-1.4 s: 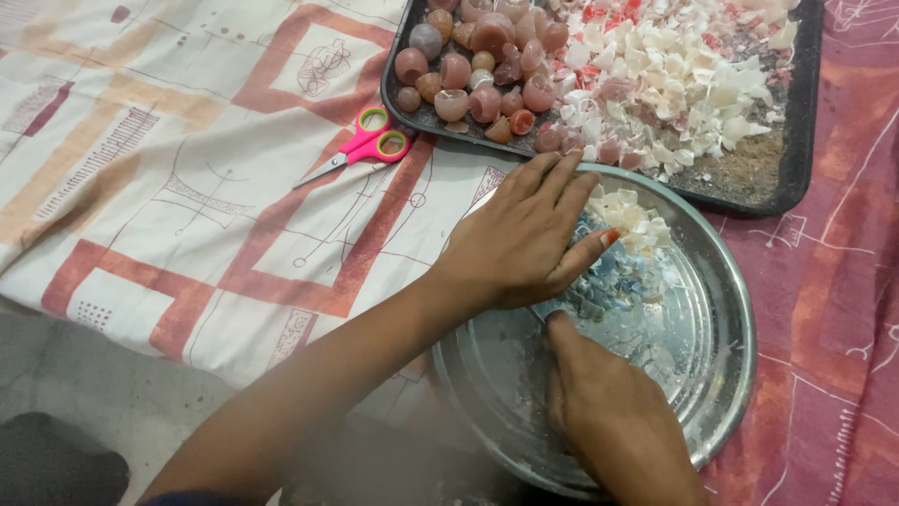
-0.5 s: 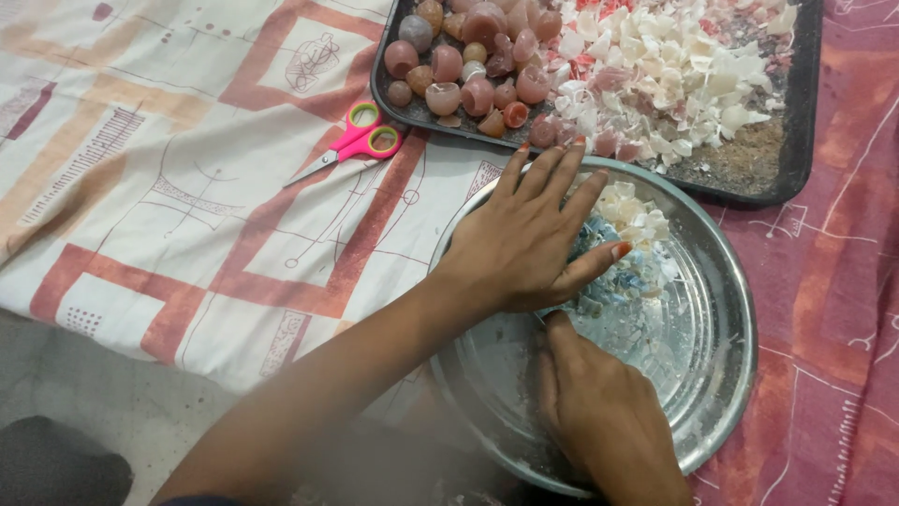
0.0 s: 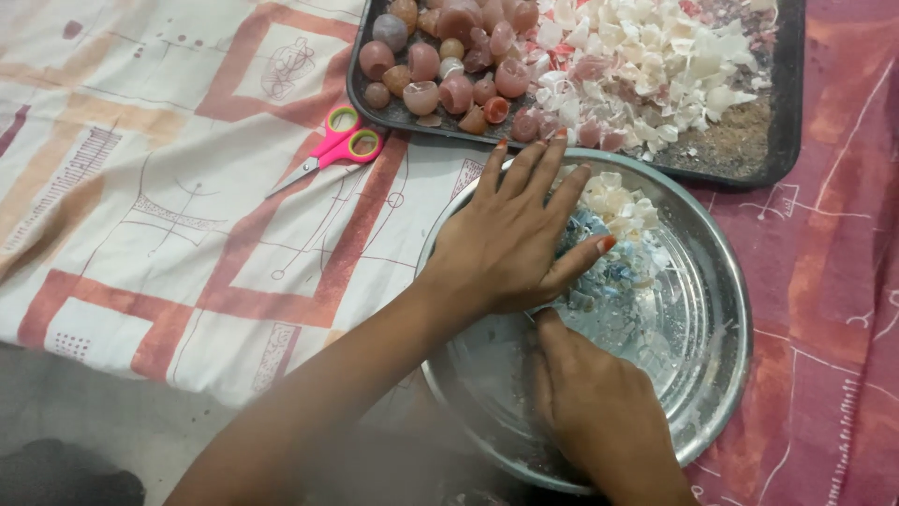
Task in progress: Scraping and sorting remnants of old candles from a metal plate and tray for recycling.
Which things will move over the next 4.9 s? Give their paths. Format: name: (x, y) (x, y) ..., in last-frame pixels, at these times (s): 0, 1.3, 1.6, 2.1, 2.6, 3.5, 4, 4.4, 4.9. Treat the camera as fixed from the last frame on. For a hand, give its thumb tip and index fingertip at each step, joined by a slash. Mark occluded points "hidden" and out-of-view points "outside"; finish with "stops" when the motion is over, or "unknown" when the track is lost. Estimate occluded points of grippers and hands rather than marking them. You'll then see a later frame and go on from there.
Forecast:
knife with cream handle: (531, 318) hidden (530, 298) (547, 330) (544, 308) (537, 311) (572, 320) (550, 321) (527, 320)
blue wax piece: hidden hidden hidden hidden (523, 315) (492, 293) (496, 299) (503, 306) hidden
left hand: (605, 244)/(578, 160) (597, 230)/(580, 154) (589, 221)/(579, 149) (590, 204)/(587, 124) (530, 298)/(516, 195) (502, 322)/(500, 275) (507, 333)/(498, 206) (507, 333)/(473, 296) (516, 314)/(471, 273)
right hand: (540, 358)/(545, 316) (561, 363)/(540, 297) (558, 363)/(538, 298) (523, 366)/(548, 304) (574, 367)/(566, 322) (540, 341)/(540, 317) (581, 371)/(581, 343) (567, 364)/(570, 335) (557, 372)/(550, 315)

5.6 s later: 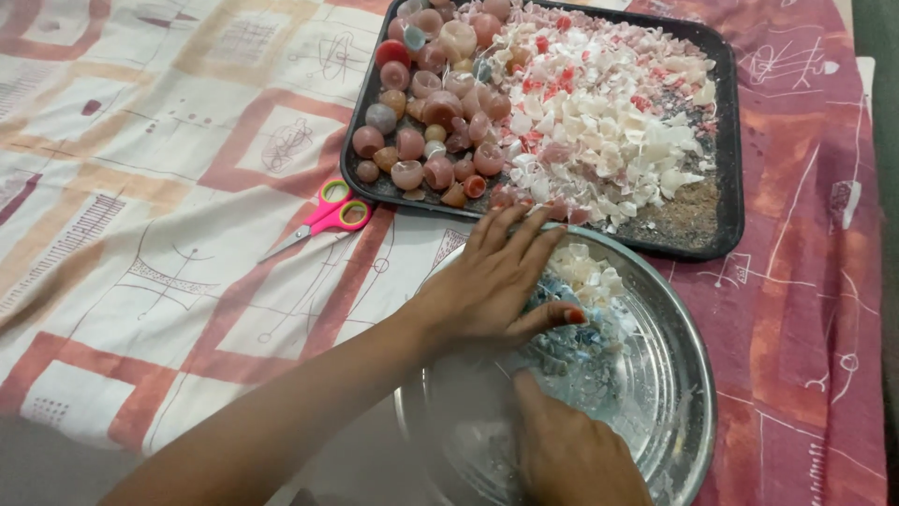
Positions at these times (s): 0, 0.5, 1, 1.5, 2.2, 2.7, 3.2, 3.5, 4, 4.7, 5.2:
knife with cream handle: (504, 372) (499, 370) (495, 367) (542, 362) (548, 359) (573, 362) (555, 353) (550, 347) (555, 346) (586, 359) (555, 389)
blue wax piece: hidden hidden hidden (501, 366) (510, 388) (541, 377) (526, 383) (524, 379) (505, 361) (500, 372) (489, 366)
blue wax piece: hidden hidden hidden hidden hidden (448, 333) (465, 337) hidden hidden hidden (470, 317)
left hand: (576, 310)/(554, 224) (573, 307)/(547, 207) (562, 294)/(562, 224) (522, 402)/(477, 329) (465, 435)/(501, 374) (474, 371)/(460, 332) (466, 360)/(470, 320) (465, 360)/(474, 325) (452, 343)/(469, 306) (504, 388)/(476, 380) (494, 388)/(470, 355)
right hand: (528, 418)/(519, 385) (522, 417)/(509, 365) (528, 411)/(516, 371) (546, 406)/(552, 381) (512, 412)/(520, 354) (540, 404)/(536, 360) (512, 403)/(528, 364) (511, 394)/(538, 366) (528, 387)/(540, 346) (570, 410)/(567, 367) (579, 429)/(576, 403)

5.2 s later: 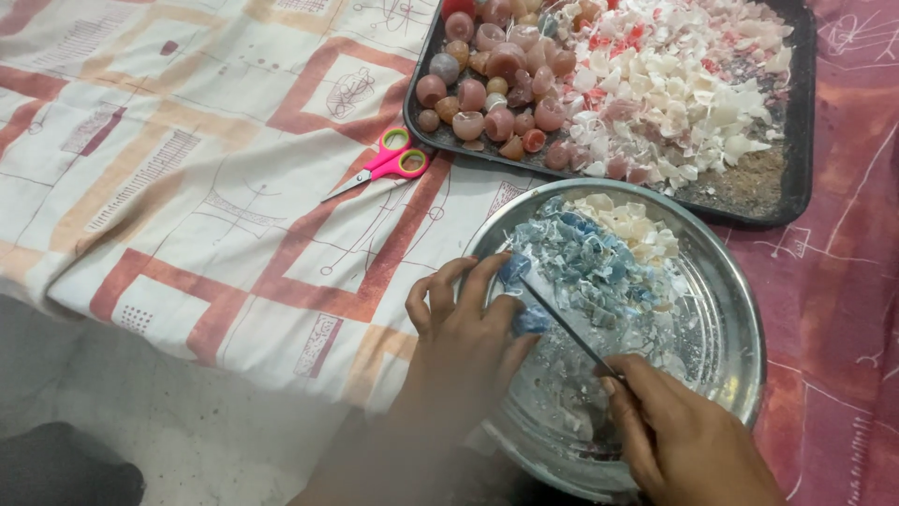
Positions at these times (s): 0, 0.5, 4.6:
knife with cream handle: (591, 354) (579, 345) (605, 366)
left hand: (535, 344)/(512, 309) (542, 356)/(498, 318) (521, 330)/(522, 320)
right hand: (615, 393)/(612, 369) (587, 369)/(595, 331) (848, 186)/(886, 191)

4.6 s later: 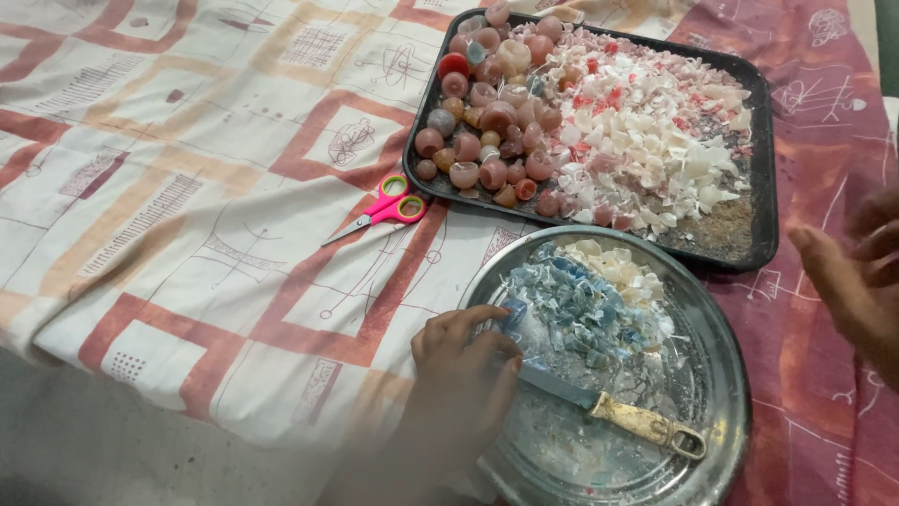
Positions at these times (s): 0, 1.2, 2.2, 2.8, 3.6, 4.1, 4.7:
knife with cream handle: (593, 403) (576, 396) (588, 407) (570, 392) (554, 403) (558, 395) (561, 413)
left hand: (512, 369)/(512, 359) (515, 385)/(503, 355) (535, 400)/(527, 395) (531, 398)/(525, 388) (541, 375)/(541, 352) (580, 322)/(569, 276) (578, 337)/(564, 271)
right hand: (802, 232)/(835, 236) (589, 433)/(590, 388) (598, 440)/(600, 408) (587, 434)/(595, 405) (573, 441)/(576, 412) (573, 431)/(578, 406) (587, 447)/(578, 423)

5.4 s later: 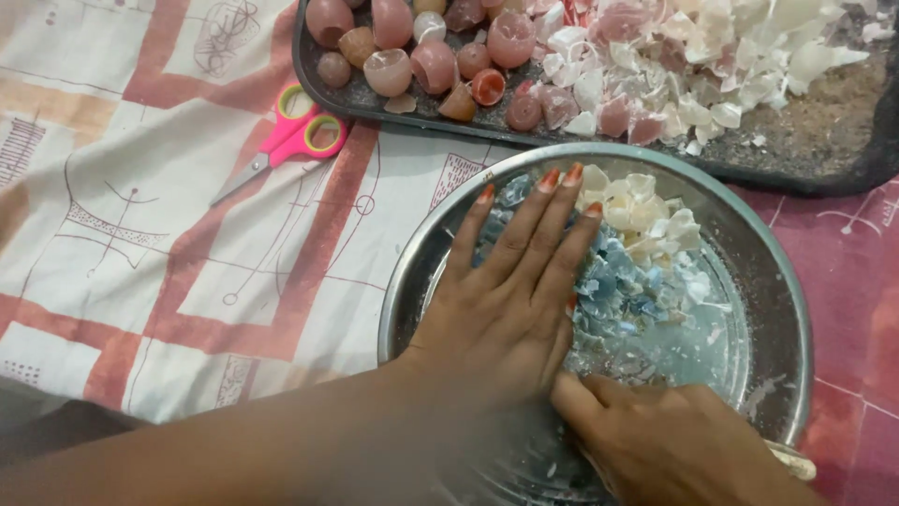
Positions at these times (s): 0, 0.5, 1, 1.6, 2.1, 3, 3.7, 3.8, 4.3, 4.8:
knife with cream handle: (597, 401) (568, 374) (628, 383) (571, 356) (533, 348) (537, 324) (554, 324) (555, 329) (567, 348) (571, 364)
blue wax piece: hidden hidden hidden (487, 351) (497, 383) hidden (500, 369) (500, 369) (500, 356) (515, 343)
left hand: (558, 304)/(580, 210) (565, 283)/(568, 185) (513, 352)/(504, 281) (486, 377)/(473, 354) (492, 436)/(467, 383) (609, 237)/(580, 122) (508, 291)/(483, 218) (514, 365)/(469, 299) (512, 370)/(482, 345) (522, 371)/(483, 341)
right hand: (601, 425)/(597, 403) (576, 418)/(573, 380) (647, 437)/(647, 416) (583, 400)/(596, 375) (546, 396)/(558, 359) (567, 383)/(552, 327) (570, 394)/(579, 365) (581, 390)/(594, 369) (584, 404)/(593, 359) (615, 435)/(581, 326)

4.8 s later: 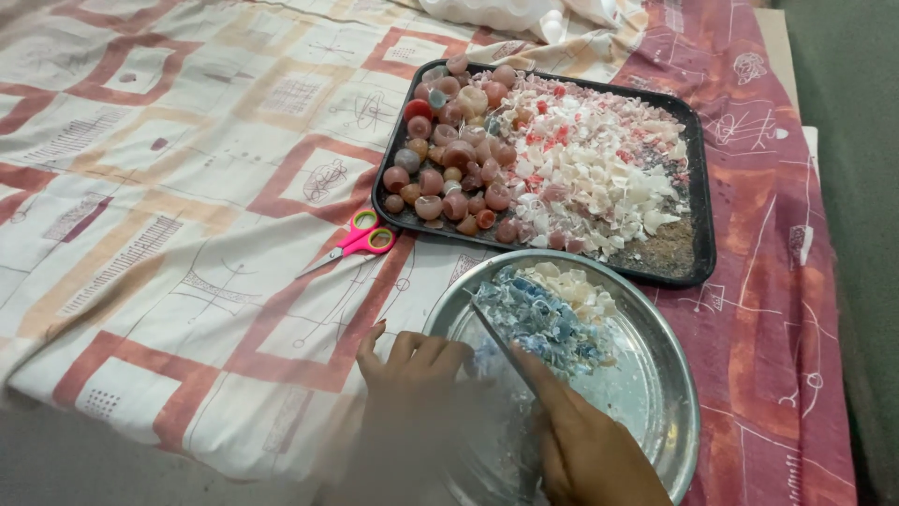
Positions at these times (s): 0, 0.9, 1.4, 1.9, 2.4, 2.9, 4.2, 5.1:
knife with cream handle: (517, 365) (517, 380) (528, 367) (530, 374) (526, 397) (528, 388) (530, 352) (552, 406)
blue wax piece: (482, 357) (482, 353) (474, 358) hidden hidden hidden (446, 361) (475, 392)
left hand: (487, 382)/(461, 362) (485, 370)/(461, 366) (487, 369)/(462, 349) (494, 373)/(459, 360) (486, 372)/(470, 359) (478, 408)/(469, 396) (458, 381)/(437, 336) (476, 418)/(461, 373)
right hand: (549, 418)/(520, 337) (573, 444)/(517, 365) (567, 443)/(532, 357) (588, 452)/(537, 368) (563, 457)/(518, 378) (573, 452)/(519, 366) (563, 405)/(523, 342) (589, 468)/(558, 394)

